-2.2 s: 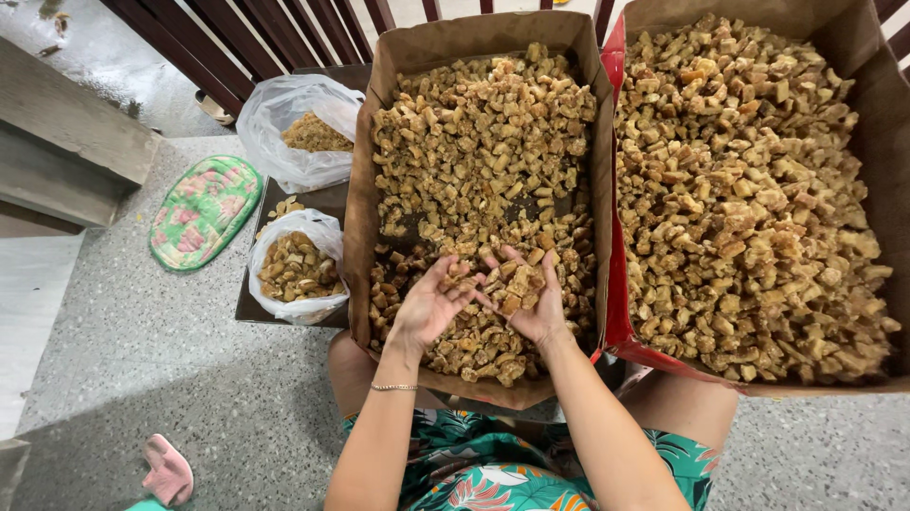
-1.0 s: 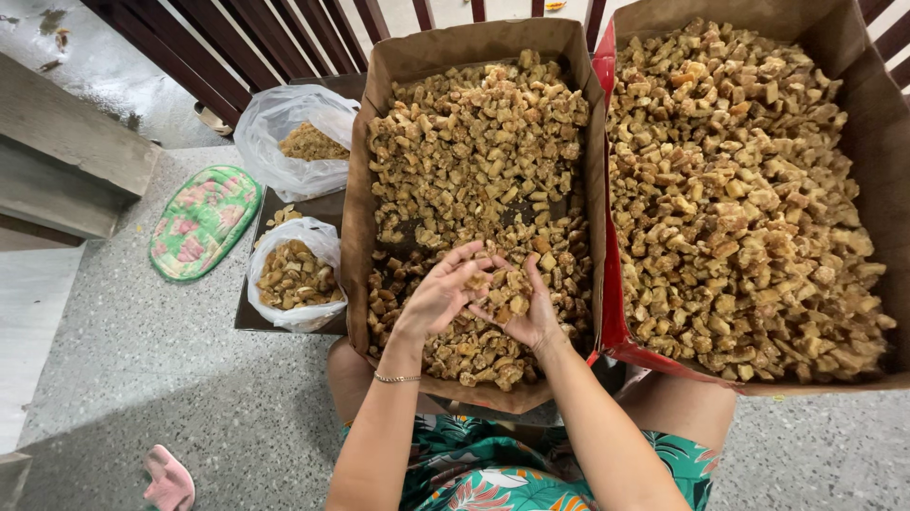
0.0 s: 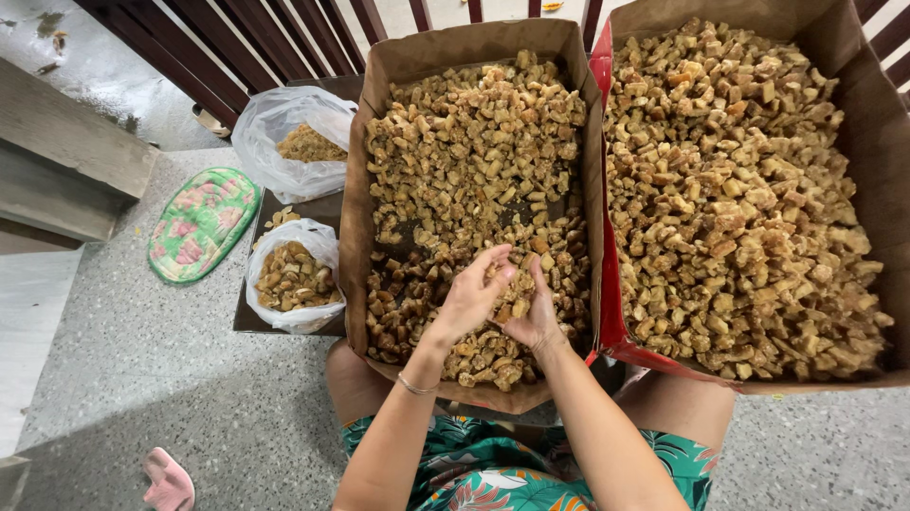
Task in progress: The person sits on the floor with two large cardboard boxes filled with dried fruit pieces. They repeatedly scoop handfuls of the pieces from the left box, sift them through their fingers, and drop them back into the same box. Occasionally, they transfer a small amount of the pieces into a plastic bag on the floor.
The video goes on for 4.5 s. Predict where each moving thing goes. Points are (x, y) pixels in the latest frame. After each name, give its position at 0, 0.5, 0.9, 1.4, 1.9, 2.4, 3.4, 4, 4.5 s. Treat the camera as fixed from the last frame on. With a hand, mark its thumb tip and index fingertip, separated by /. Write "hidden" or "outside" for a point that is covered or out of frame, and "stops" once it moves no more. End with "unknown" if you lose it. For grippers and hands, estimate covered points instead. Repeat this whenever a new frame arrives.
handful of dried fruit pieces: (515, 294) (514, 297) (510, 295) (512, 293) (514, 294) (664, 222) hidden hidden hidden
left hand: (510, 274)/(510, 251) (505, 275)/(507, 274) (493, 277)/(493, 273) (368, 298)/(373, 292) (296, 280)/(286, 271) (427, 316)/(421, 300) (503, 328)/(491, 289) (486, 305)/(477, 281) (494, 267)/(508, 261)
right hand: (541, 257)/(498, 266) (538, 257)/(493, 266) (538, 254)/(493, 260) (531, 260)/(505, 262) (536, 265)/(507, 259) (692, 189)/(673, 185) (557, 248)/(547, 246) (539, 261)/(524, 258) (534, 258)/(494, 255)

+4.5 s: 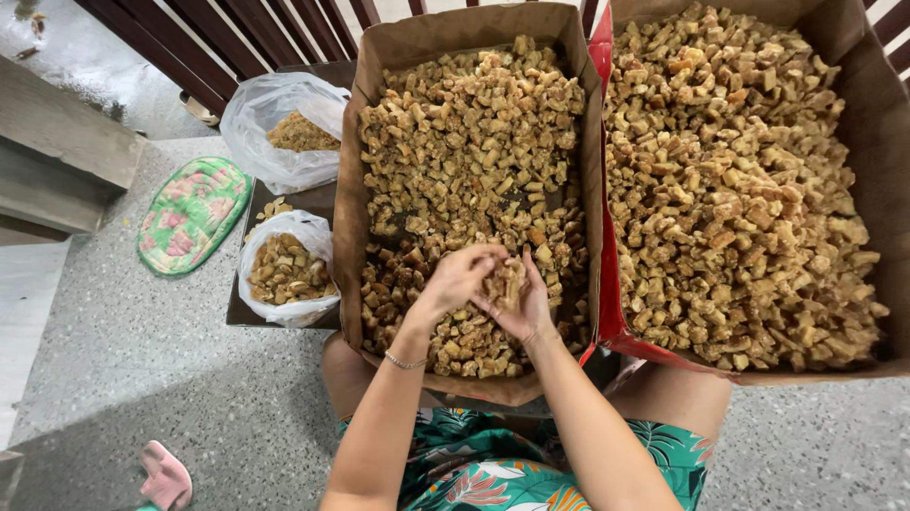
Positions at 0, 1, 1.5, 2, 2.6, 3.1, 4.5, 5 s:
handful of dried fruit pieces: (506, 282) (537, 277) (531, 275) (529, 275) (516, 283) (523, 274) (503, 287) (504, 283)
pale flat dried fruit piece: hidden hidden hidden (438, 275) (263, 213) hidden hidden hidden
left hand: (488, 261)/(503, 255) (457, 269)/(462, 266) (460, 279)/(462, 269) (428, 274)/(425, 272) (249, 217)/(241, 216) (378, 244)/(384, 232) (477, 277)/(506, 255) (478, 294)/(472, 274)
right hand: (530, 252)/(489, 249) (568, 253)/(541, 249) (561, 252)/(533, 250) (559, 251)/(531, 249) (540, 254)/(514, 254) (550, 252)/(523, 241) (527, 255)/(492, 256) (530, 256)/(496, 246)

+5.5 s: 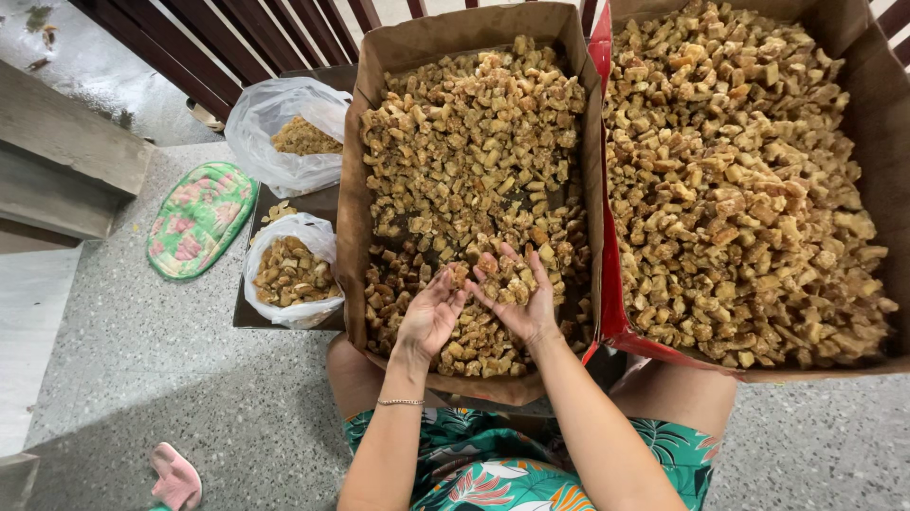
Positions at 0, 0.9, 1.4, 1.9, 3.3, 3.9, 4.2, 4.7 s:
handful of dried fruit pieces: (508, 281) (510, 280) (632, 214) hidden hidden hidden hidden hidden
left hand: (442, 276)/(450, 267) (448, 259)/(451, 249) (427, 315)/(391, 283) (456, 328)/(419, 292) (469, 241)/(479, 226) (474, 253)/(467, 240) (471, 262)/(479, 268) (502, 279)/(512, 265)
right hand: (535, 253)/(502, 245) (529, 252)/(506, 242) (678, 187)/(644, 183) (625, 178)/(612, 180) (537, 249)/(498, 240) (541, 253)/(523, 253) (515, 255)/(492, 256) (528, 252)/(504, 255)

